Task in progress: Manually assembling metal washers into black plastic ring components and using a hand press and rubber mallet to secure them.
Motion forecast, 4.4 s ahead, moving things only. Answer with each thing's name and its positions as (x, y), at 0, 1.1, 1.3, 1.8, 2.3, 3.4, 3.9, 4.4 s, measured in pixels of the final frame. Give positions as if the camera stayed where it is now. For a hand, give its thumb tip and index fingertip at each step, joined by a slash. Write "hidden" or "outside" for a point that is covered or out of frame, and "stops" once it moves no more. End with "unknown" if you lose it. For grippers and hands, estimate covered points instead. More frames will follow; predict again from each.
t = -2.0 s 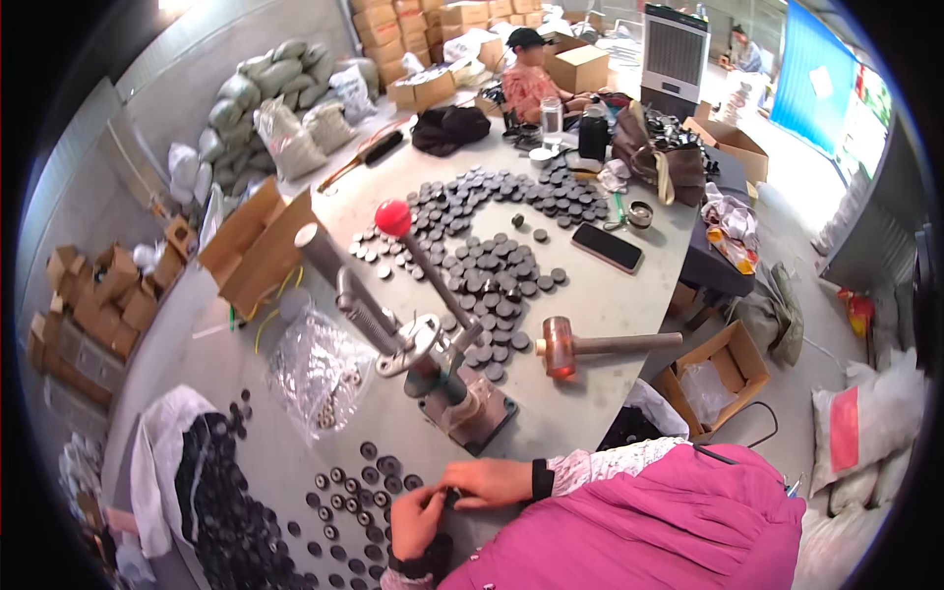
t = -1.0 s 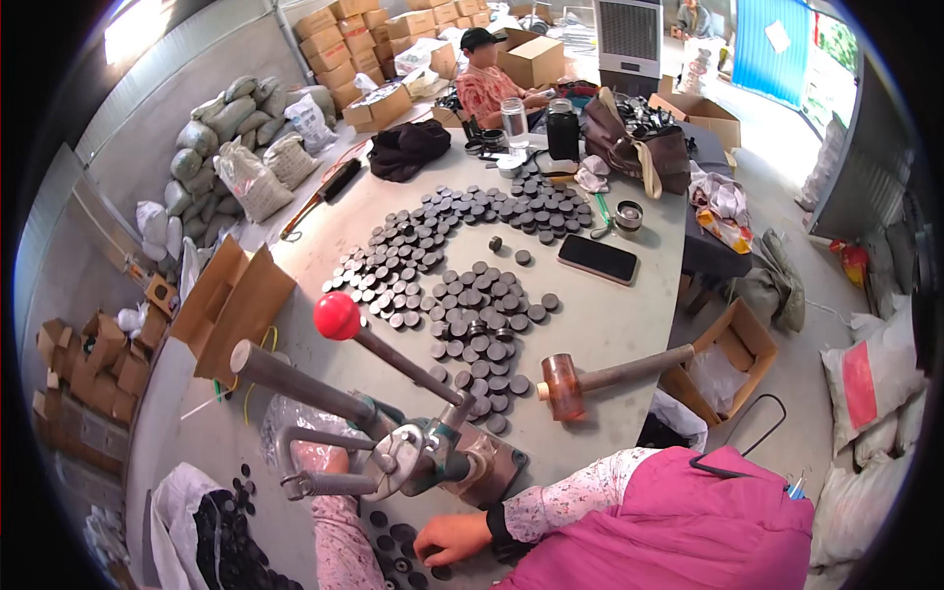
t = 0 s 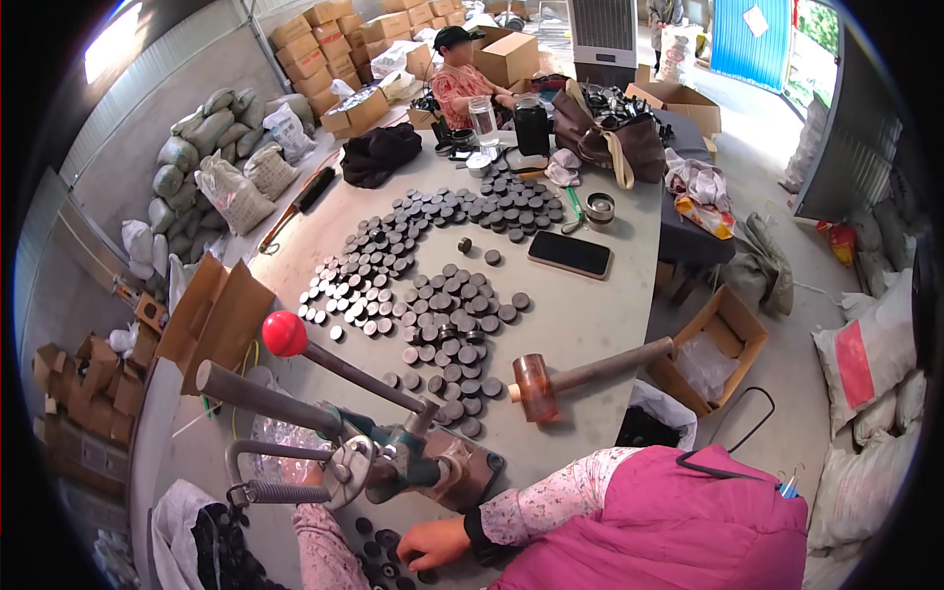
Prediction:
handful of metal washers: hidden hidden hidden hidden (393, 548) (472, 561) (436, 552) (429, 556)
left hand: (322, 474)/(316, 463) (300, 473)/(304, 460) (304, 483)/(315, 474) (383, 539)/(401, 545) (373, 529)/(397, 532) (463, 538)/(480, 547) (412, 529)/(425, 524) (410, 534)/(425, 527)
right hand: (415, 570)/(412, 564) (413, 569)/(411, 563) (410, 569)/(406, 562) (382, 532)/(379, 543) (388, 536)/(378, 527) (389, 518)/(399, 533) (412, 553)/(409, 546) (409, 549)/(403, 541)

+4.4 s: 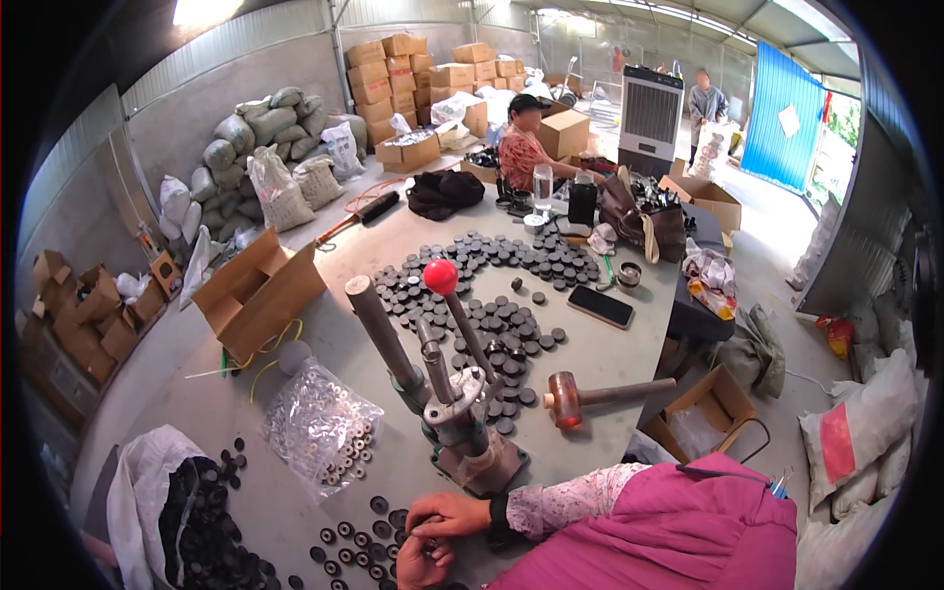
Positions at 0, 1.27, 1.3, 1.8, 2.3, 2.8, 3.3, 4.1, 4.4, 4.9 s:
handful of metal washers: (429, 550) (424, 552) (425, 553) (425, 549) (423, 543) hidden hidden (399, 545) outside outside
left hand: (415, 525)/(432, 521) (399, 528)/(429, 526) (397, 530)/(427, 528) (397, 526)/(420, 518) (394, 521)/(419, 518) (394, 530)/(413, 515) (394, 538)/(415, 523) (369, 522)/(385, 532) outside/(297, 576) outside
right hand: (419, 534)/(412, 528) (421, 539)/(410, 530) (421, 540)/(410, 530) (412, 524)/(404, 523) (418, 529)/(411, 517) (426, 565)/(416, 559) (423, 555)/(416, 548) (444, 558)/(431, 551) outside (471, 552)/(439, 535)

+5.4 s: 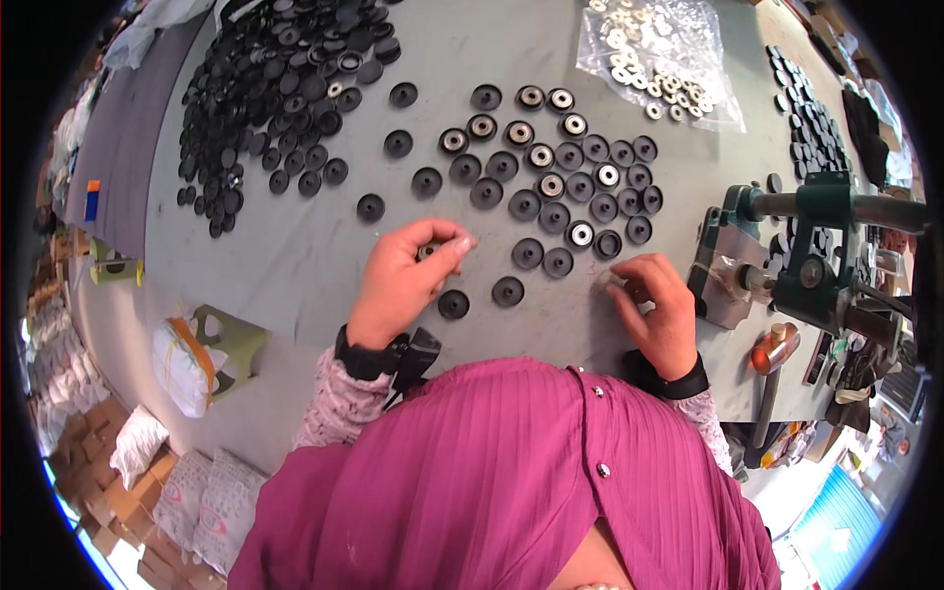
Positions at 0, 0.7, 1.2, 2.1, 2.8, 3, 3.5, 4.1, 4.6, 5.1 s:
handful of metal washers: (428, 252) (267, 193) (308, 202) (389, 223) (347, 221) (419, 226) hidden hidden (534, 322) (543, 347)
handful of black plastic caps: hidden (319, 162) (364, 134) (446, 219) (441, 241) (472, 245) stops
left hand: (463, 244)/(469, 244) (289, 166)/(286, 157) (343, 132)/(330, 111) (417, 219)/(409, 201) (369, 203)/(366, 188) (439, 223)/(437, 199) (443, 245)/(448, 220) (526, 340)/(547, 294) (557, 342)/(563, 316) (564, 340)/(588, 332)
right hand: (615, 294)/(621, 269) (534, 221)/(519, 191) (361, 96)/(348, 67) (494, 176)/(485, 165) (475, 220)/(451, 194) (515, 197)/(506, 172) (547, 190)/(551, 184) (629, 340)/(635, 289) (626, 323)/(635, 288) (631, 265)/(635, 251)

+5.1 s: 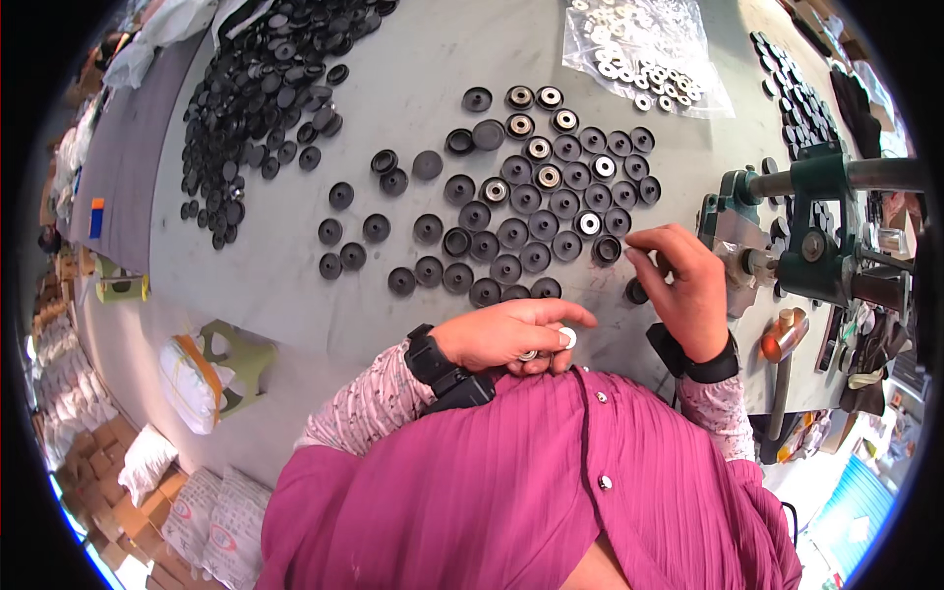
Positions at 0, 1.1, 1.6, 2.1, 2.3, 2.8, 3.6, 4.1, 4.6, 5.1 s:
handful of metal washers: (549, 345) hidden hidden (471, 274) (488, 313) (515, 315) (554, 318) (549, 314) (545, 310) (566, 322)
black plastic ring: hidden (528, 140) (600, 234) (606, 311) (602, 318) stops
black plastic cap: hidden hidden (574, 245) (515, 283) (605, 308) stops
left hand: (569, 337)/(593, 328) (462, 141)/(488, 155) (567, 232)/(586, 242) (511, 283)/(495, 274) (510, 276)/(528, 259) (574, 319)/(584, 315) (577, 308)/(595, 303) (564, 317)/(572, 329) (557, 291)/(575, 291) (602, 323)/(616, 316)
right hand: (632, 257)/(635, 242) (543, 139)/(520, 128) (632, 233)/(601, 213) (613, 319)/(616, 303) (626, 341)/(630, 315) (609, 337)/(605, 312) (629, 335)/(638, 319) (625, 325)/(635, 308) (624, 336)/(639, 321) (650, 342)/(663, 328)

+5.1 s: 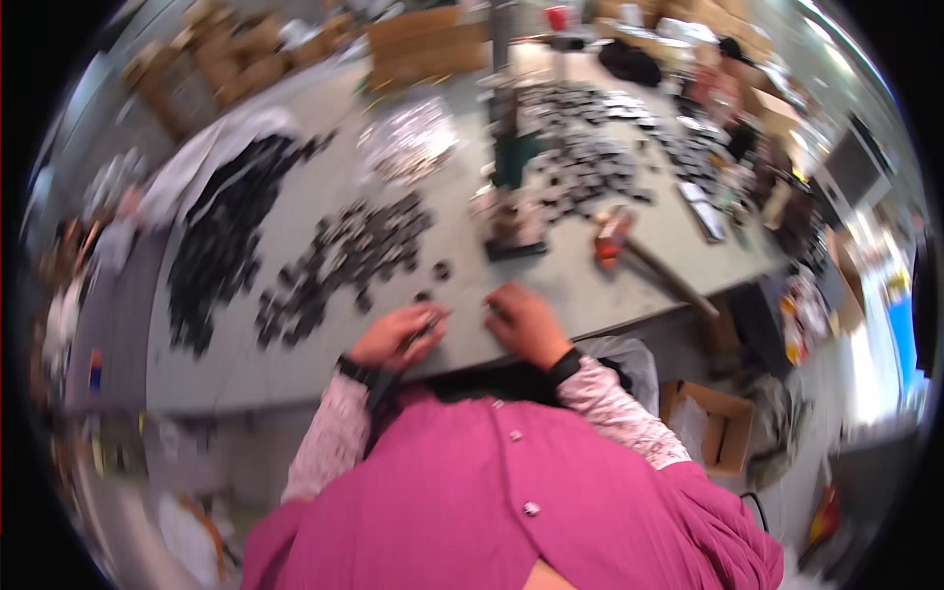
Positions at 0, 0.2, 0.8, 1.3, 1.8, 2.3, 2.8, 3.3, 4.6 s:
handful of metal washers: (410, 334) (413, 330) (404, 327) (398, 326) (387, 320) (379, 324) (371, 328) (384, 326) (400, 318)
left hand: (427, 316)/(445, 313) (412, 323)/(424, 313) (410, 322)/(425, 322) (396, 318)/(409, 309) (394, 311)/(396, 301) (400, 339)/(405, 334) (371, 329)/(380, 312) (388, 314)/(404, 312) (412, 310)/(426, 309)
right hand: (490, 319)/(491, 303) (474, 302)/(476, 289) (444, 278)/(442, 280) (435, 303)/(437, 296) (441, 284)/(433, 267) (410, 352)/(403, 339) (449, 313)/(446, 296) (431, 323)/(425, 308) (421, 273)/(417, 264)

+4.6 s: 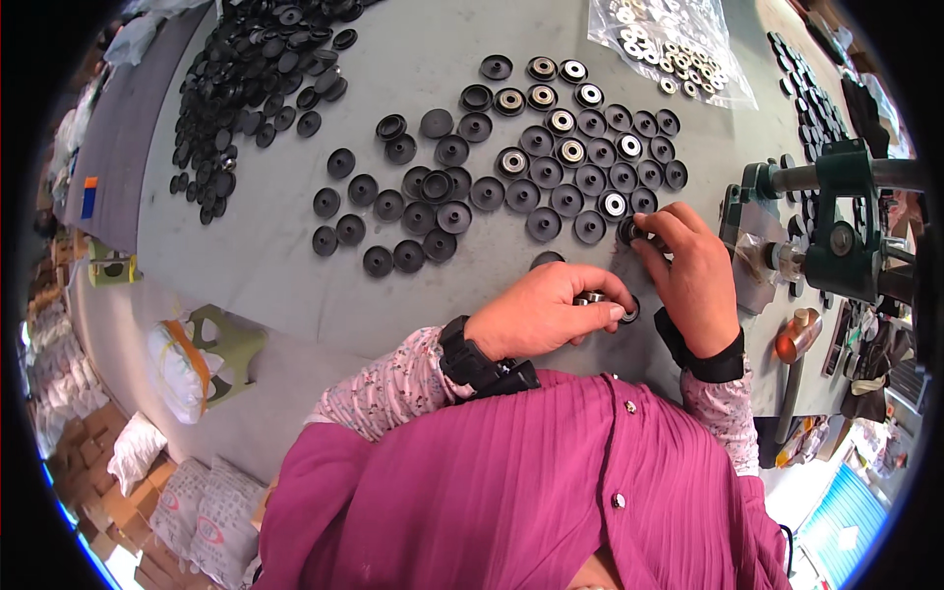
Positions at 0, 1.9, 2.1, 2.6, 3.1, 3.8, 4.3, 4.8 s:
handful of metal washers: (590, 299) (559, 305) (534, 331) hidden hidden hidden hidden hidden
black plastic ring: (663, 272) (663, 272) (663, 272) (663, 272) hidden hidden hidden (647, 246)
black plastic ring: (627, 308) (639, 324) (639, 324) (639, 324) (639, 324) (639, 324) (639, 324) (615, 296)
black plastic ring: hidden (604, 273) (605, 278) (605, 278) (610, 282) (612, 283) (641, 284) (641, 284)
black plastic cap: hidden (676, 315) (676, 311) (676, 311) hidden hidden hidden (635, 294)
left hand: (620, 314)/(630, 311) (602, 306)/(605, 285) (581, 295)/(594, 277) (587, 368)/(618, 346) (548, 319)/(570, 306) (343, 41)/(334, 47) (348, 40)/(316, 28) (349, 34)/(323, 21)
right hand: (643, 244)/(645, 226) (678, 304)/(672, 281) (692, 332)/(695, 306) (627, 357)/(623, 345) (613, 279)/(615, 271) (607, 279)/(613, 269) (636, 299)/(644, 290) (615, 311)/(639, 261)

